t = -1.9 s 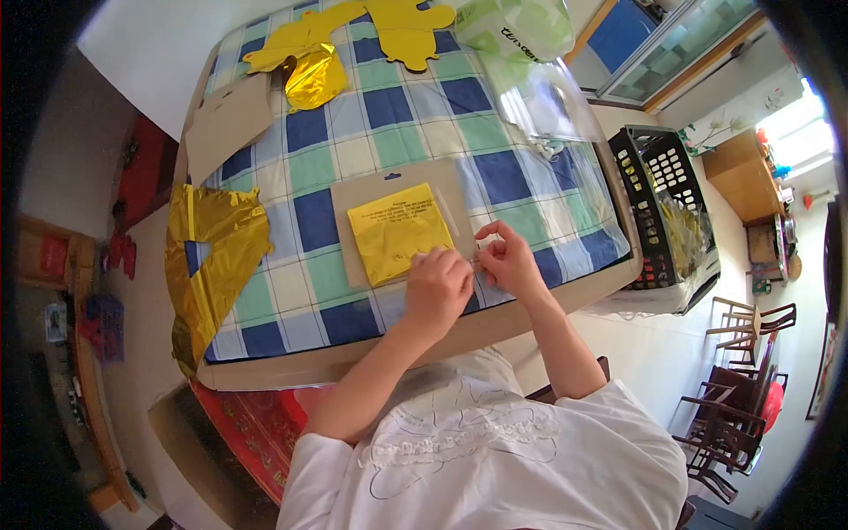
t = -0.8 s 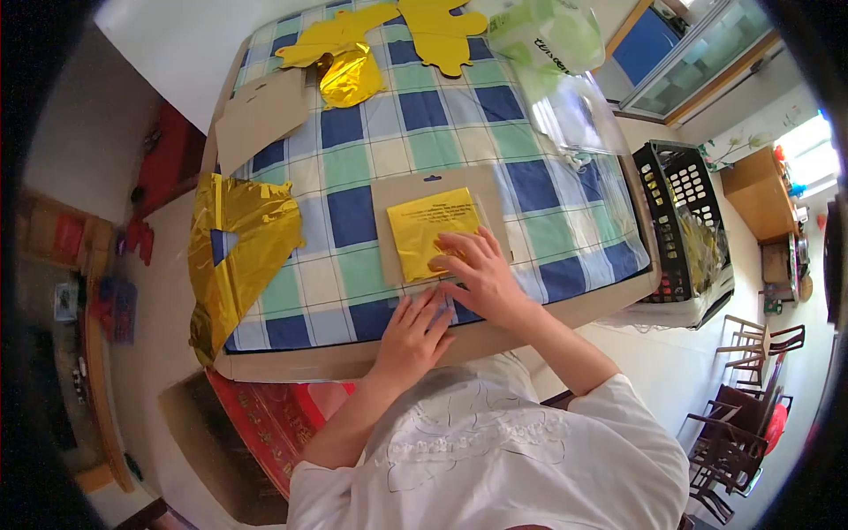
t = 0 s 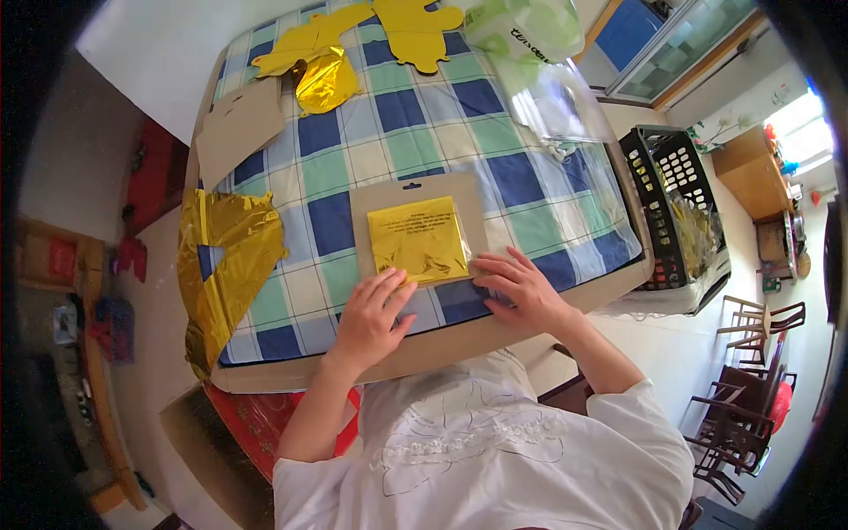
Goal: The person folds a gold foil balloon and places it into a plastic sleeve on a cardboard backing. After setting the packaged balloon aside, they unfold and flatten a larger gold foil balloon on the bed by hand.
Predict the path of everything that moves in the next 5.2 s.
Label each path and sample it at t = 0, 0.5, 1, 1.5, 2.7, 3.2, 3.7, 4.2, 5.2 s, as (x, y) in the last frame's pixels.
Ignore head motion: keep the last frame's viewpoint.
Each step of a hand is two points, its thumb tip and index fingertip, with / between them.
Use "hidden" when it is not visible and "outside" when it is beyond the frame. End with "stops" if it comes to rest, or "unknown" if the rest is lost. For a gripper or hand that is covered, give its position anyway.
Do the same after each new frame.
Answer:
packaged gold balloon with cardboard backing: (417, 235) (428, 238) (430, 238) (430, 235) (195, 429) (239, 471) (246, 455) hidden hidden
left hand: (409, 318)/(414, 285) (398, 294)/(391, 292) (390, 288)/(386, 276) (381, 287)/(381, 274) (171, 458)/(169, 445) (225, 485)/(225, 471) (236, 449)/(232, 441) (247, 446)/(249, 447) (271, 457)/(269, 451)
right hand: (496, 299)/(481, 283) (502, 264)/(503, 260) (498, 262)/(496, 252) (513, 252)/(506, 239) (367, 290)/(345, 274) (445, 243)/(434, 235) (442, 247)/(435, 243) stops

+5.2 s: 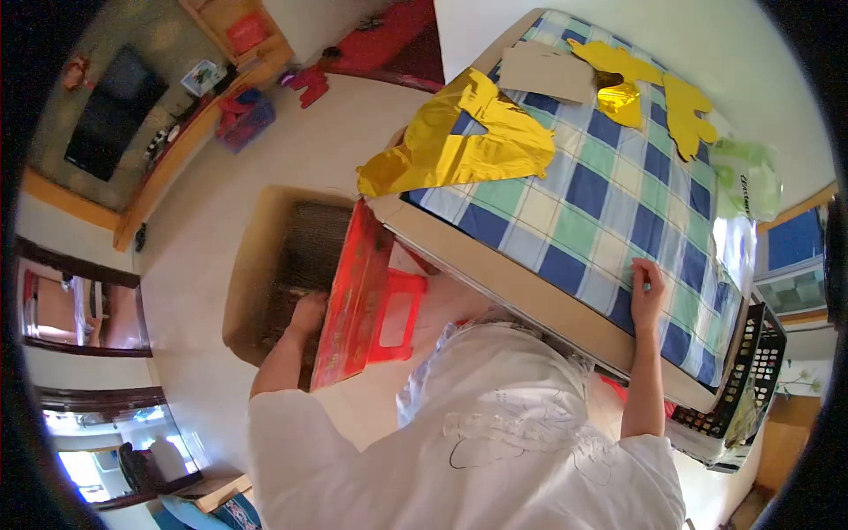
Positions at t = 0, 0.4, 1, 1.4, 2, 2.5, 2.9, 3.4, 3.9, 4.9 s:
gold foil letter A balloon: (464, 142) (464, 142) (464, 142) (464, 142) (464, 132) (501, 119) (501, 119) (501, 119) (491, 127) (515, 135)
left hand: (323, 308)/(326, 303) (321, 302)/(322, 297) (317, 292)/(317, 291) (390, 190)/(390, 190) (514, 148)/(519, 131) (381, 94)/(381, 97) (438, 68)/(434, 60) (520, 90)/(532, 74) (443, 199)/(446, 164) (543, 197)/(547, 184)
right hand: (639, 271)/(636, 264) (639, 272)/(634, 265) (638, 273)/(634, 267) (607, 235)/(602, 226) (576, 179)/(563, 155) (567, 191)/(551, 165) (568, 190)/(552, 163) (568, 188)/(553, 164) (542, 135)/(551, 131) (591, 179)/(588, 167)

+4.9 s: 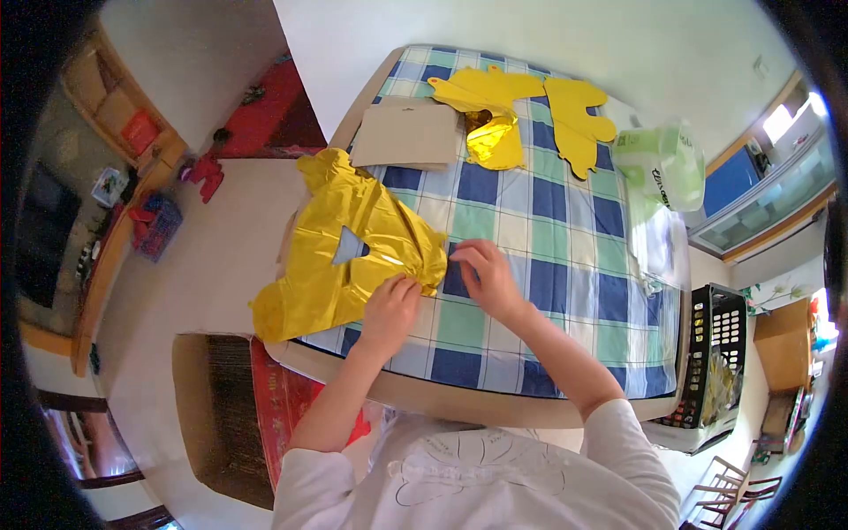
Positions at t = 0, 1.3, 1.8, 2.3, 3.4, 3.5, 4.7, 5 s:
gold foil letter A balloon: (364, 252) (168, 224) (385, 129) (542, 287) (539, 298) (545, 281) stops
left hand: (416, 300)/(417, 285) (124, 220)/(114, 213) (477, 209)/(479, 200) (533, 391)/(537, 382) (547, 241)/(558, 222) (562, 203)/(570, 193) (576, 156)/(571, 153) (580, 180)/(594, 155)
right hand: (464, 265)/(457, 256) (452, 290)/(436, 273) (509, 287)/(496, 269) (604, 299)/(604, 283) (612, 217)/(607, 193) (599, 197)/(591, 176) (587, 160)/(586, 157) (595, 147)/(599, 143)

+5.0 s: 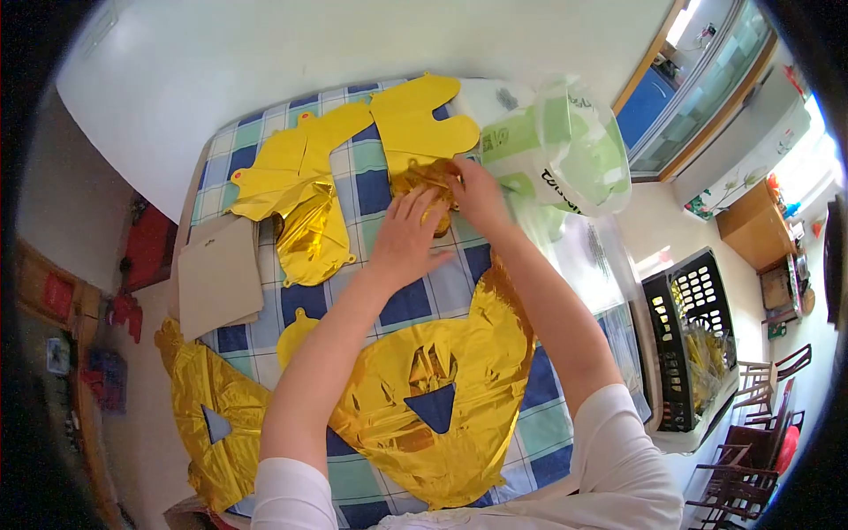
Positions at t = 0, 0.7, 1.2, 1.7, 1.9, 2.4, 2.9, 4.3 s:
gold foil letter F balloon: (421, 139) (434, 95) (443, 87) (462, 86) (585, 98) (571, 288) (427, 340) (434, 379)
left hand: (436, 238)/(442, 196) (424, 207)/(435, 181) (430, 186)/(430, 162) (423, 168)/(413, 147) (424, 165)/(413, 143) (418, 159)/(412, 109) (316, 299)/(310, 282) (415, 465)/(411, 434)
right hand: (447, 176)/(451, 166) (501, 107)/(509, 98) (507, 101)/(512, 96) (561, 107)/(563, 84) (691, 124)/(704, 118) (783, 365)/(778, 338) (486, 475)/(486, 464) (501, 375)/(503, 349)

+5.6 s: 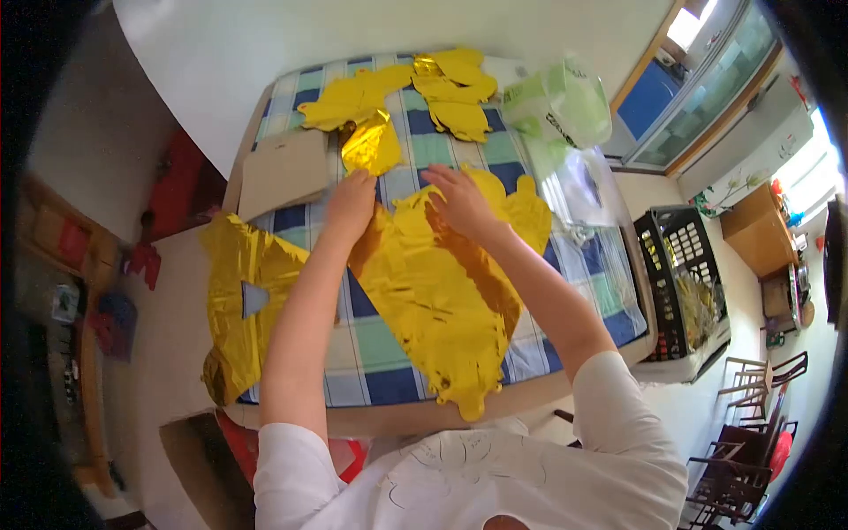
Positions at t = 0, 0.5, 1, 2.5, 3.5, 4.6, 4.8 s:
gold foil curved letter balloon: (358, 111) (356, 108) (368, 111) (361, 111) (347, 78) outside (370, 8)
left hand: (372, 197)/(373, 181) (343, 108)/(332, 118) (350, 100)/(354, 84) (376, 166)/(370, 165) (317, 45)/(318, 52) outside unknown
right hand: (433, 197)/(425, 174) (399, 182)/(386, 169) (399, 182)/(387, 168) (403, 166)/(392, 150) (391, 177)/(379, 165) (404, 119)/(422, 88) (420, 94)/(436, 65)

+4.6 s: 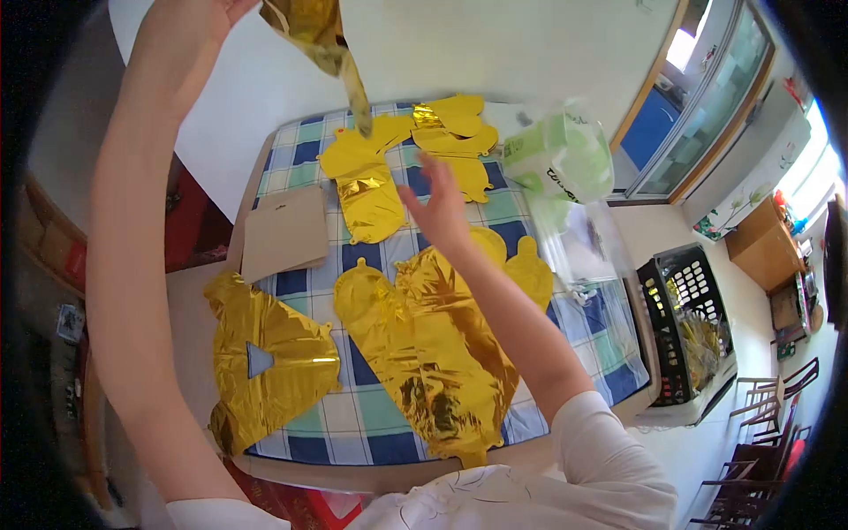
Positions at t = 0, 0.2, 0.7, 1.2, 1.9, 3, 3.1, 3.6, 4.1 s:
gold foil curved letter balloon: (318, 33) (353, 87) (460, 343) (460, 343) (463, 326) (449, 332) (450, 331) (455, 332) (455, 312)
left hand: outside outside (413, 478)/(420, 474) (456, 462)/(458, 436) (460, 379)/(459, 352) (399, 366)/(392, 343) (398, 365)/(390, 342) (402, 362)/(396, 342) (453, 329)/(444, 301)
right hand: (400, 191)/(417, 157) (412, 174)/(428, 140) (514, 226)/(506, 206) (524, 319)/(520, 289) (519, 365)/(515, 341) (519, 364)/(516, 342) (519, 363)/(516, 341) (507, 358)/(506, 334) (507, 359)/(507, 335)

